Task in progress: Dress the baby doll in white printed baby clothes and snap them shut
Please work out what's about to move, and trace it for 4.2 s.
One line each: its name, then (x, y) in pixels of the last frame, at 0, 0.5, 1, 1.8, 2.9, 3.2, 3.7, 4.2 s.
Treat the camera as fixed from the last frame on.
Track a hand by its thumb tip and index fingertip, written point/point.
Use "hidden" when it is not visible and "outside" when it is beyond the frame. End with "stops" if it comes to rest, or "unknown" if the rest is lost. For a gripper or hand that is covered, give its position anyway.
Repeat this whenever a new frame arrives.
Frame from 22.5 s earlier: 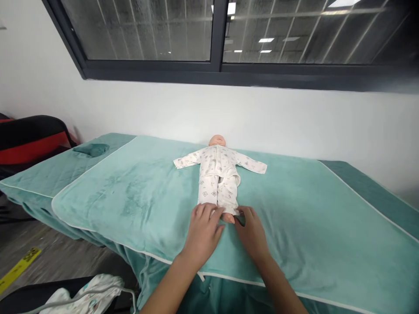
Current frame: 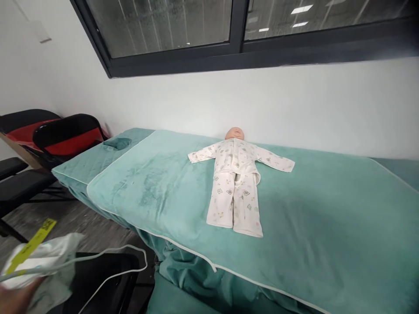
white baby garment with teal prints: hidden hidden (223, 197) (323, 204) stops

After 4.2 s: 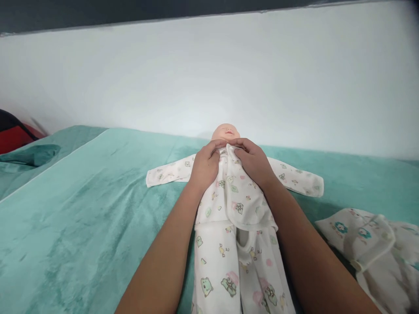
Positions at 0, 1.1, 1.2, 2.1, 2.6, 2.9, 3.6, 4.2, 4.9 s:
left hand: (217, 153)/(229, 143) (218, 153)/(232, 147) (219, 153)/(233, 147) (231, 154)/(230, 162) (231, 159)/(237, 161) (232, 161)/(234, 161) (234, 160)/(231, 164) (231, 164)/(232, 169) (231, 185)/(233, 185)
right hand: (237, 152)/(229, 146) (237, 149)/(235, 145) (238, 149)/(236, 145) (237, 147)/(233, 145) (239, 144)/(237, 142) (240, 148)/(240, 140) (233, 146)/(230, 148) (232, 146)/(233, 159) (214, 166)/(219, 181)

